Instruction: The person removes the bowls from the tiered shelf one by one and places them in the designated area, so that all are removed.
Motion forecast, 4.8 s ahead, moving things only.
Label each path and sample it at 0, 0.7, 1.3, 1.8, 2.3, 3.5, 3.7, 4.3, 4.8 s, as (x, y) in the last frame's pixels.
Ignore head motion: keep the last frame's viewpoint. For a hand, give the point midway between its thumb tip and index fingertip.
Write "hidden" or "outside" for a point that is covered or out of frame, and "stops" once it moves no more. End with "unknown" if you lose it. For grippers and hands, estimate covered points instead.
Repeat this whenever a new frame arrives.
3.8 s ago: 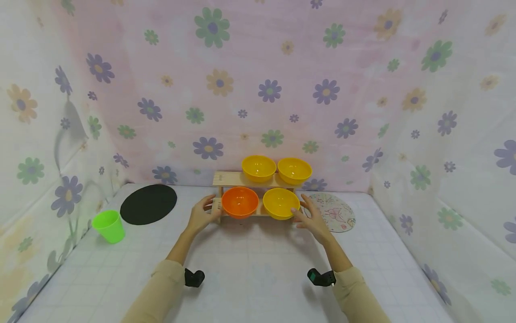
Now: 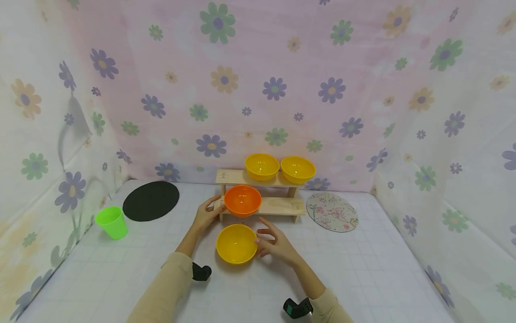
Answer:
orange plastic bowl: (243, 200) (243, 200) (243, 201) (244, 201) (251, 203) (274, 222) (276, 225) (278, 236) (278, 242)
right hand: (263, 230) (268, 196) (258, 196) (259, 198) (267, 201) (291, 220) (293, 224) (295, 235) (294, 240)

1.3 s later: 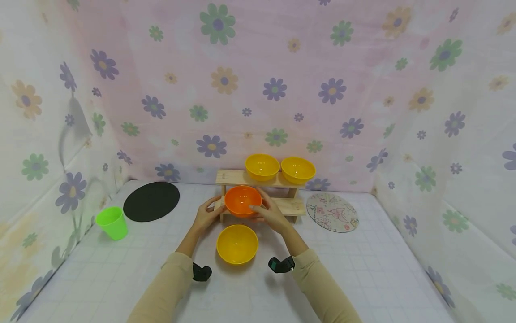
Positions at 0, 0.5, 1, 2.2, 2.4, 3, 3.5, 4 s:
orange plastic bowl: (244, 201) (244, 201) (251, 203) (275, 222) (276, 226) (279, 236) (278, 242) (278, 245)
right hand: (259, 197) (259, 199) (267, 201) (291, 220) (293, 224) (295, 236) (295, 240) (297, 237)

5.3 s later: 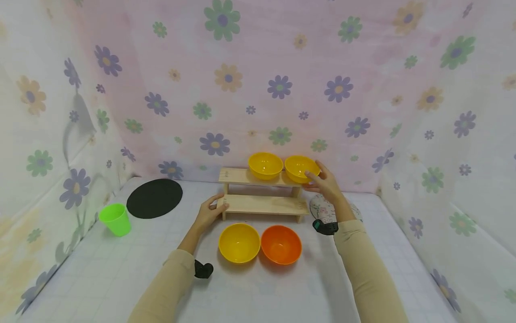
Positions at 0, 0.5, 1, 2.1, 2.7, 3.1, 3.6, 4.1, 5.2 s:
yellow plastic bowl: (302, 169) (303, 170) (306, 176) (305, 193) (313, 203) (316, 208) (319, 216) (322, 222) (323, 239)
right hand: (317, 166) (318, 168) (323, 174) (321, 190) (329, 201) (333, 207) (335, 215) (338, 221) (340, 240)

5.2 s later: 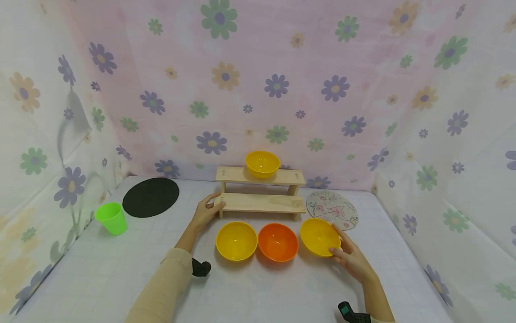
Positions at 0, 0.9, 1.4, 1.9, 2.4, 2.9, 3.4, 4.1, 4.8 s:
right hand: (336, 238) (334, 241) (333, 241) (345, 212) (325, 183) (305, 169) (289, 166) (277, 161) (277, 163)

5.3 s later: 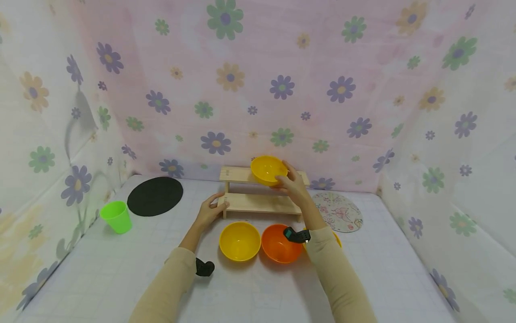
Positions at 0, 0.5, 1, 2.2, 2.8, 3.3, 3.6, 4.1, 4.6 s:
yellow plastic bowl: (269, 170) (271, 176) (279, 182) (308, 208) (333, 217) (353, 228) (360, 233) (362, 241) (359, 244)
right hand: (285, 168) (287, 174) (295, 180) (325, 207) (349, 217) (371, 230) (379, 235) (380, 243) (377, 245)

